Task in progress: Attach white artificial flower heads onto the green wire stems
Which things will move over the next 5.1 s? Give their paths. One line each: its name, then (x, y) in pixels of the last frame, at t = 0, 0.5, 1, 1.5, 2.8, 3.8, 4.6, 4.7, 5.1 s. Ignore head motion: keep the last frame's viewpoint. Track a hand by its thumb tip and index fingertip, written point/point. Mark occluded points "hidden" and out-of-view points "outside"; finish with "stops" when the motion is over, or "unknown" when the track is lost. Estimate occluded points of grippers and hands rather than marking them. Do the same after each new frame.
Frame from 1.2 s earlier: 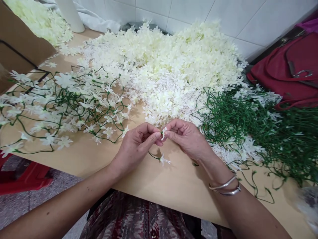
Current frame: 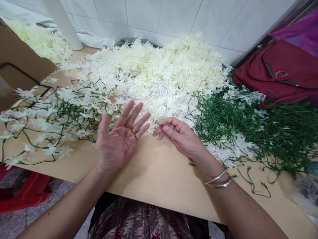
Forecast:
white flower head: hidden hidden (198, 153) (185, 131) stops
left hand: (108, 110)/(136, 102) (137, 127)/(153, 125) (166, 153)/(171, 154) (178, 137)/(185, 132) (178, 133)/(180, 132) (177, 132)/(177, 131) (180, 135)/(182, 136) (180, 135)/(183, 136) (180, 135)/(181, 134)
right hand: (163, 127)/(161, 125) (172, 125)/(170, 123) (203, 168)/(198, 161) (188, 131)/(187, 135) (184, 132)/(183, 130) (182, 132)/(188, 130) (184, 133)/(186, 133) stops

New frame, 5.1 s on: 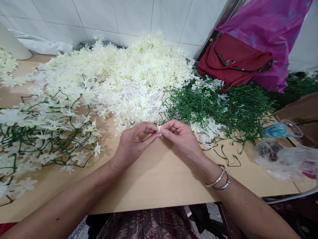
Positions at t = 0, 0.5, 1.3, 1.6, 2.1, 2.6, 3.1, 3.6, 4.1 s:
branched green wire stem: hidden hidden hidden (168, 120) (142, 113) (148, 150) (151, 153) stops
white flower head: (159, 129) (157, 130) (189, 114) (192, 114) (183, 120) (166, 139) (164, 143) (162, 141) (161, 140)
left hand: (157, 133)/(158, 132) (154, 131)/(153, 130) (154, 128)/(159, 124) (165, 123)/(166, 122) (138, 104)/(143, 98) (154, 137)/(158, 136) (156, 141)/(160, 141) (156, 144)/(157, 146) (154, 142)/(154, 142)
right hand: (159, 130)/(162, 129) (157, 135)/(154, 127) (187, 112)/(192, 113) (190, 112)/(194, 113) (182, 119)/(184, 117) (165, 138)/(164, 136) (163, 143)/(164, 141) (160, 142)/(161, 140) (161, 140)/(162, 139)

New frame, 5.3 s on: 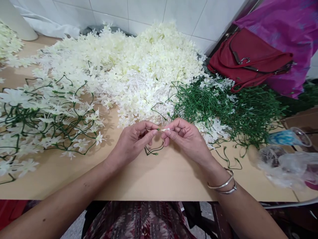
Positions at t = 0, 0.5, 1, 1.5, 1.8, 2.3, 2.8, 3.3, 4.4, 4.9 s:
white flower head: (165, 130) (163, 132) (161, 134) (161, 135) (165, 133) (162, 133) (160, 132) (161, 124) hidden hidden
white flower head: hidden hidden hidden hidden hidden hidden hidden hidden (152, 123) (145, 114)
left hand: (158, 132)/(159, 132) (159, 134)/(159, 134) (159, 135)/(159, 139) (160, 136)/(159, 139) (159, 134)/(159, 133) (159, 133)/(157, 137) (158, 132)/(157, 136) (155, 125)/(156, 126) (150, 129)/(155, 127) (141, 113)/(144, 112)
right hand: (164, 131)/(165, 132) (162, 133)/(163, 133) (161, 135)/(161, 136) (161, 135)/(158, 135) (163, 133)/(163, 134) (159, 133)/(163, 133) (157, 131)/(162, 133) (163, 132)/(164, 119) (162, 126)/(156, 121) (161, 119)/(160, 121)

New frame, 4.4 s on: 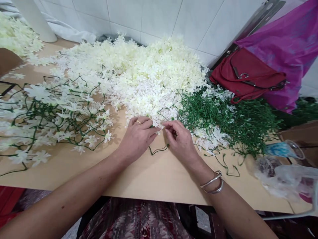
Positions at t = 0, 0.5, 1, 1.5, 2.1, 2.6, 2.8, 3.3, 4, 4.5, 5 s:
white flower head: (157, 126) (153, 117) (160, 125) (162, 129) (159, 126) (159, 128) (158, 127) (161, 125) (159, 123) (160, 126) (163, 127)
left hand: (155, 131)/(159, 130) (150, 116)/(152, 114) (161, 125)/(163, 123) (160, 129)/(166, 125) (158, 125)/(160, 123) (159, 129)/(161, 126) (160, 129)/(156, 123) (158, 129)/(158, 128) (158, 126)/(158, 122) (160, 126)/(160, 125) (159, 127)/(158, 124)
right hand: (166, 130)/(161, 124) (167, 122)/(166, 124) (163, 126)/(166, 124) (164, 128)/(167, 128) (162, 126)/(161, 127) (163, 127)/(161, 128) (161, 128)/(157, 125) (161, 124)/(162, 127) (160, 126)/(162, 126) (160, 128)/(161, 125) (164, 124)/(164, 124)

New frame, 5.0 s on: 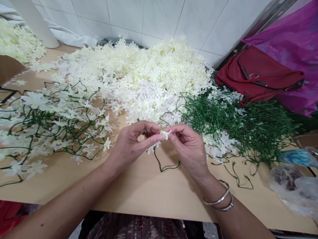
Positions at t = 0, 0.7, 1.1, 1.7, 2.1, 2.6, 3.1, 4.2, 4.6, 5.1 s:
branched green wire stem: hidden hidden hidden (161, 133) (141, 135) (147, 148) (149, 152) stops
white flower head: hidden hidden hidden hidden (127, 160) (165, 159) (167, 165) (168, 162) (161, 168) (162, 165)
white flower head: (165, 135) (174, 132) (165, 141) (180, 135) (164, 150) (170, 132) (164, 139) (162, 138) stops
left hand: (161, 135)/(160, 131) (139, 122)/(147, 123) (142, 118)/(127, 129) (156, 138)/(168, 118) (143, 122)/(146, 110) (158, 135)/(157, 135) (159, 137)/(158, 139) (158, 138)/(157, 141) stops
right hand: (167, 132)/(166, 132) (171, 130)/(176, 133) (162, 139)/(165, 140) (177, 132)/(180, 133) (160, 150)/(161, 150) (169, 131)/(171, 133) (163, 138)/(165, 139) (161, 138)/(162, 140) (159, 136)/(160, 139) (158, 135)/(160, 138)

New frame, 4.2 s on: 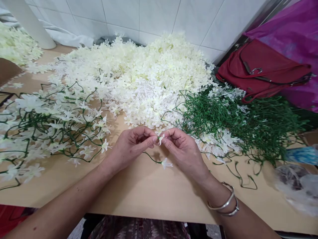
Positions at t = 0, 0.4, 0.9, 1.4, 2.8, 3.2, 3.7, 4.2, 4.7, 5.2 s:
branched green wire stem: (149, 154) (147, 155) (147, 154) (147, 154) (137, 159) (133, 151) stops
white flower head: (166, 163) (160, 170) (162, 167) (165, 164) (151, 172) (146, 173) stops
white flower head: (161, 139) (160, 139) (158, 138) (162, 137) (154, 143) (151, 149) stops
white flower head: hidden hidden hidden hidden (158, 132) (158, 133) (159, 132) (143, 122) (146, 122) (146, 119)
left hand: (157, 138)/(156, 141) (157, 137)/(155, 142) (156, 137)/(156, 141) (157, 137)/(157, 140) (151, 141)/(148, 145) (150, 134)/(151, 134) (159, 135)/(160, 129) (146, 122)/(141, 121) (147, 121)/(145, 121) (148, 120)/(145, 118)
right hand: (160, 138)/(161, 140) (158, 137)/(159, 139) (157, 136)/(160, 139) (160, 137)/(161, 137) (173, 131)/(172, 132) (166, 134)/(162, 134) (165, 136)/(156, 138) (168, 134)/(172, 138) (168, 134)/(163, 129) (164, 132)/(158, 134)

